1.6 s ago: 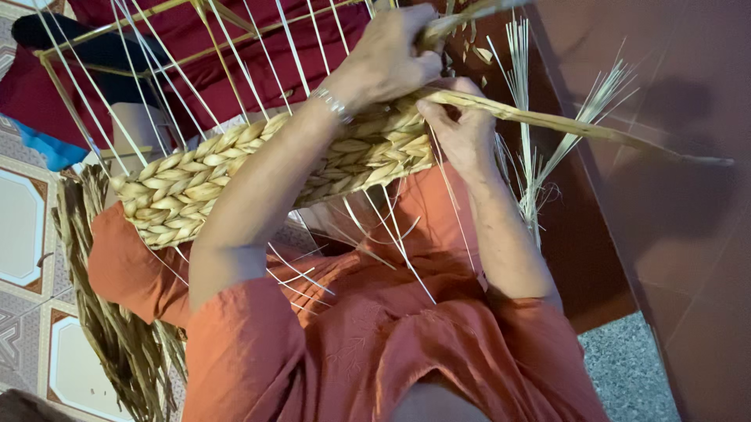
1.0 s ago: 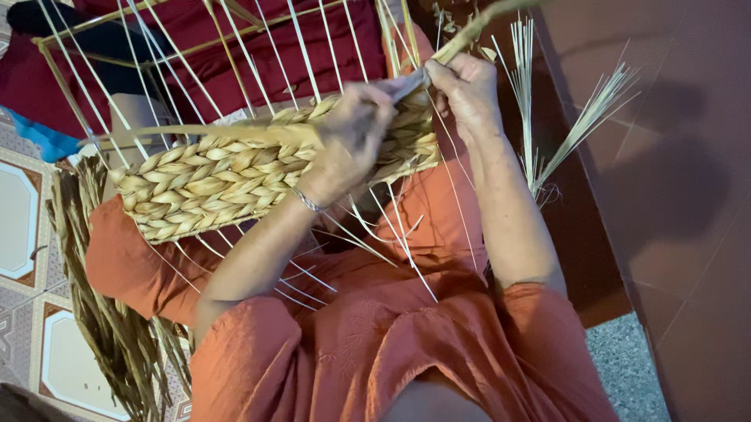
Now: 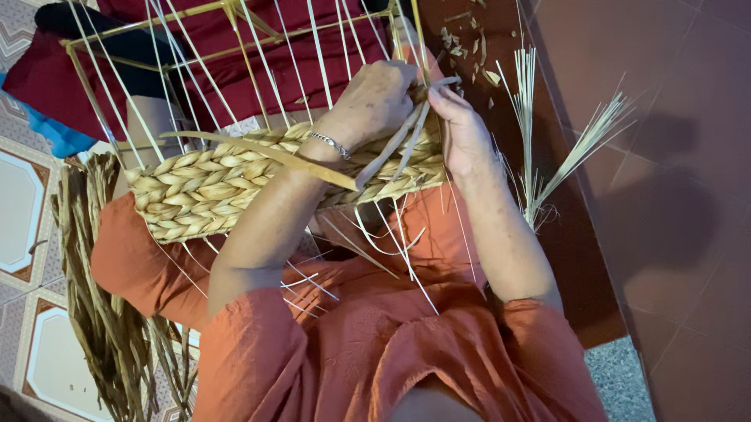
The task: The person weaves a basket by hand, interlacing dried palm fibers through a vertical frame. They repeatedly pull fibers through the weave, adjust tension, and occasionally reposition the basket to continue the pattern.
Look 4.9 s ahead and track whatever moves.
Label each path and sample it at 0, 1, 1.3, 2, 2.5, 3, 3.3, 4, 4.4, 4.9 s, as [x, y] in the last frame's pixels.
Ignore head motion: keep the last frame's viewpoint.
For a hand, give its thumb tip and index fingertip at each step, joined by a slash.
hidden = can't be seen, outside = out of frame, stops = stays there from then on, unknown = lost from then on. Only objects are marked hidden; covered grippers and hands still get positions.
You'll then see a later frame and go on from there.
dried palm fiber strand: [293, 162] [307, 207] [319, 223] [302, 207] [335, 180] [323, 127] [281, 110] [247, 221] [239, 217] [199, 251]
dried palm fiber strand: [413, 138] [440, 136] [454, 133] [504, 138] [438, 150] [375, 161] [371, 222] [369, 212] [382, 116] [348, 53]
left hand: [407, 96]/[407, 89] [407, 115]/[407, 94] [401, 130]/[415, 105] [458, 103]/[472, 89] [359, 187]/[354, 165] [403, 71]/[398, 56] [368, 133]/[382, 139] [350, 138]/[348, 119] [364, 135]/[370, 106] [367, 64]/[372, 54]
right hand: [432, 92]/[421, 83] [420, 48]/[425, 48] [422, 34]/[431, 32] [436, 117]/[445, 97] [424, 97]/[418, 84] [430, 92]/[416, 85] [410, 88]/[403, 72] [397, 79]/[401, 42] [388, 88]/[370, 77] [404, 86]/[400, 81]

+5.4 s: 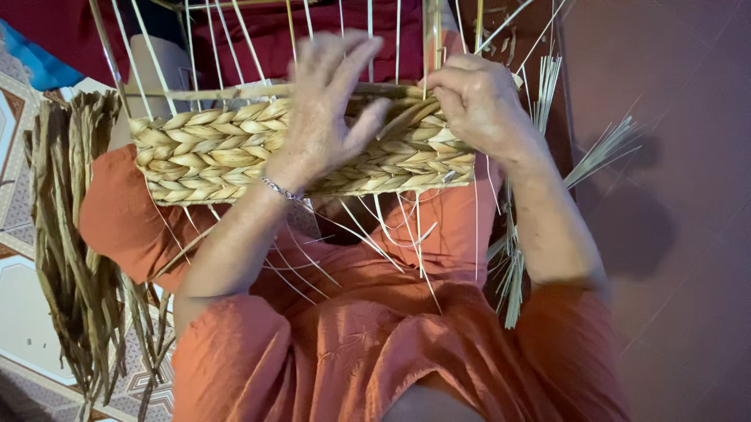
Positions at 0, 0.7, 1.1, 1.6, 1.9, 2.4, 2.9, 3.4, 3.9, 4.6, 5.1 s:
dried palm fiber strand: [194, 244] [347, 122] [360, 38] [318, 34] [205, 98] [198, 106] [202, 146] [357, 145] [341, 152] [331, 95] [323, 45]
dried palm fiber strand: [246, 91] [352, 94] [357, 113] [365, 136] [375, 111] [359, 114] [348, 37] [323, 43] [340, 102] hidden hidden
left hand: [379, 102]/[371, 52] [301, 121]/[311, 121] [376, 85]/[382, 79] [368, 80]/[383, 101] [351, 107]/[342, 64] [320, 136]/[317, 118] [351, 85]/[353, 70] [345, 86]/[361, 109] [319, 110]/[306, 105] [287, 95]/[300, 82] [339, 57]/[344, 58]
right hand: [435, 87]/[427, 87] [409, 85]/[398, 77] [424, 86]/[426, 78] [414, 75]/[408, 68] [402, 97]/[399, 90] [394, 76]/[387, 50] [397, 85]/[389, 74] [391, 81]/[388, 70] [377, 78]/[381, 84] [370, 91]/[360, 83] [372, 80]/[374, 80]

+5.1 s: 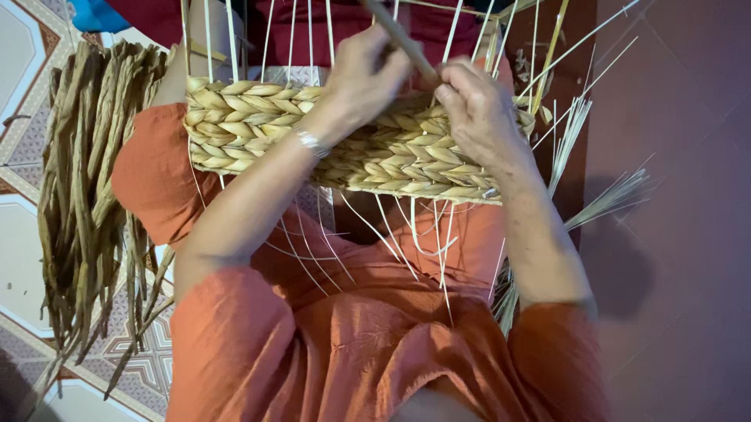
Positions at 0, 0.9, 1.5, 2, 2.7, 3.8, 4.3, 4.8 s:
woven basket on wire frame: [358, 101] [363, 100] [372, 99] [372, 99] [388, 92] [396, 84] [380, 76] [375, 73]
dried palm fiber strand: [399, 38] [249, 109] [188, 120] [220, 141] [378, 116] [372, 113] [351, 145] [338, 148]
dried palm fiber strand: hidden [359, 152] [367, 48] [375, 61] [385, 78] hidden hidden hidden
left hand: [409, 54]/[411, 56] [368, 159]/[364, 94] [412, 62]/[389, 62] [369, 73]/[361, 39] [349, 84]/[335, 77] [349, 81]/[337, 85] unknown
right hand: [438, 84]/[439, 83] [418, 71]/[436, 54] [423, 85]/[417, 73] [411, 86]/[402, 87] [556, 104]/[546, 93] [414, 58]/[413, 51] [419, 62]/[420, 50] [406, 67]/[406, 54]

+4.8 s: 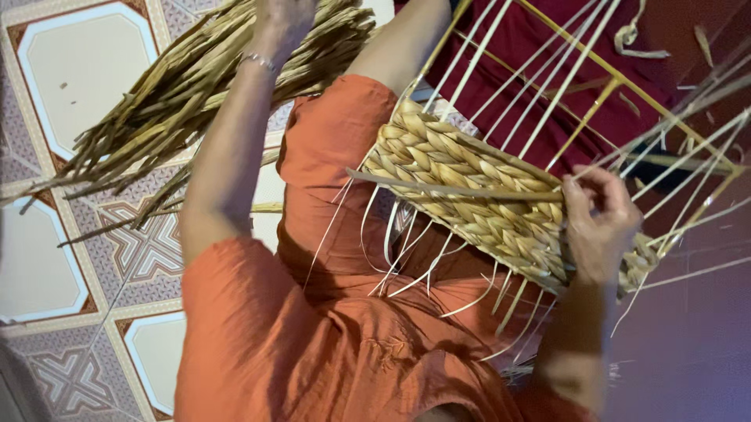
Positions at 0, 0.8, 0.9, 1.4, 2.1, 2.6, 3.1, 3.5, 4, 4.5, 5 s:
woven basket on wire frame: [540, 164] [546, 179] [545, 181] [558, 190] [542, 185] [538, 184] [544, 189] [547, 187] [556, 190] [549, 187] [554, 191]
dried palm fiber strand: [458, 190] [502, 195] [508, 196] [541, 200] [593, 129] [604, 122] [586, 131] [516, 144] [468, 115] [446, 100] [470, 144]
long dried palm fiber strand: hidden [387, 100] [390, 100] [415, 111] [365, 117] [333, 140] [328, 185] [330, 184] [346, 180] [561, 116] [510, 101]
left hand: [330, 3]/[326, 4] [565, 174]/[564, 163] [561, 180]/[561, 169] [484, 194]/[500, 185] [564, 141]/[585, 132] [576, 141]/[571, 126] [541, 154]/[543, 141] [515, 124]/[519, 126] [471, 182]/[481, 161] [522, 147]/[527, 137] [531, 168]/[528, 174]
right hand: [571, 181]/[578, 172] [589, 201]/[586, 201] [591, 197]/[585, 197] [593, 174]/[603, 159] [582, 169]/[586, 157] [572, 172]/[572, 169] [565, 175]/[577, 164] [572, 174]/[573, 167] [562, 166]/[559, 157] [566, 174]/[561, 167] [559, 163]/[556, 153]

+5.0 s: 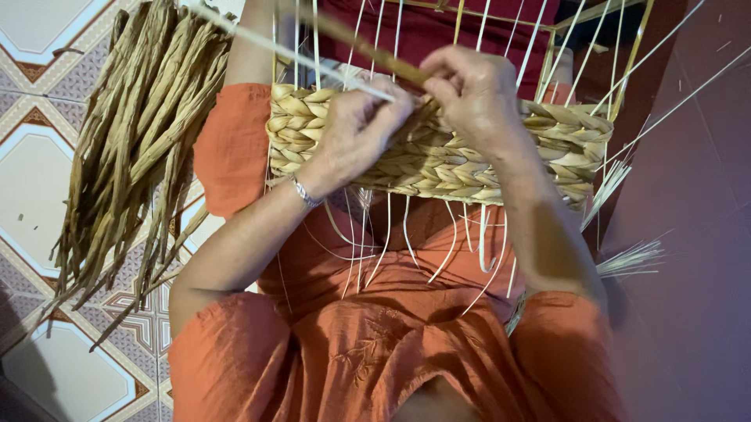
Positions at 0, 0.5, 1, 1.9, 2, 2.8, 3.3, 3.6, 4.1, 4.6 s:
woven basket on wire frame: [444, 108] [443, 105] [433, 107] [443, 106] [437, 109] [423, 107] [425, 103] [434, 108] [451, 107] [447, 107]
dried palm fiber strand: [344, 101] [387, 130] [360, 107] [302, 60] [305, 64] [326, 89] [334, 72] [268, 52] [294, 49] [334, 70]
long dried palm fiber strand: [352, 41] [214, 85] [204, 91] [365, 125] [344, 162] [314, 205] [322, 191] [326, 192] [335, 192] [353, 134]
thick dried palm fiber strand: hidden hidden hidden hidden hidden hidden hidden [193, 128] [219, 114] [202, 116]
left hand: [402, 97]/[406, 104] [359, 116]/[344, 84] [353, 85]/[353, 74] [380, 109]/[379, 82] [347, 96]/[344, 53] unknown
right hand: [433, 78]/[425, 69] [417, 70]/[421, 60] [408, 92]/[400, 86] [401, 82]/[396, 85] [397, 93]/[392, 94] [393, 86]/[396, 86] [404, 82]/[402, 76] [407, 102]/[406, 98] [414, 78]/[416, 73] [391, 85]/[379, 82]

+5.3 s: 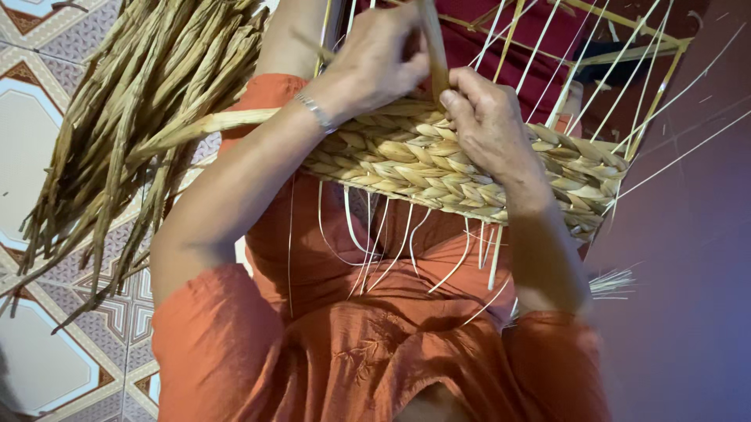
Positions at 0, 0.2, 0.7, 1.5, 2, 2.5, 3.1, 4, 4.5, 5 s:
long dried palm fiber strand: [432, 41] [392, 32] [238, 86] [258, 90] [225, 84] [212, 153] [321, 164] [216, 44] [373, 34] [300, 57]
thick dried palm fiber strand: [229, 120] [216, 169] [296, 175] [263, 177] [370, 29] [396, 34] [227, 39] [210, 81] [212, 115] [307, 184]
left hand: [426, 53]/[415, 44] [388, 57]/[391, 75] [353, 93]/[338, 84] [354, 149]/[369, 121] [368, 83]/[371, 73] [384, 44]/[389, 61] [339, 80]/[322, 63] [344, 91]/[342, 80] [367, 69]/[363, 65] [363, 100]/[365, 98]
right hand: [447, 94]/[439, 96] [438, 87]/[427, 81] [422, 81]/[424, 97] [412, 94]/[409, 85] [419, 89]/[409, 90] [430, 81]/[420, 81] [405, 76]/[407, 94] [393, 103]/[382, 86] [396, 82]/[391, 77] [385, 83]/[379, 84]

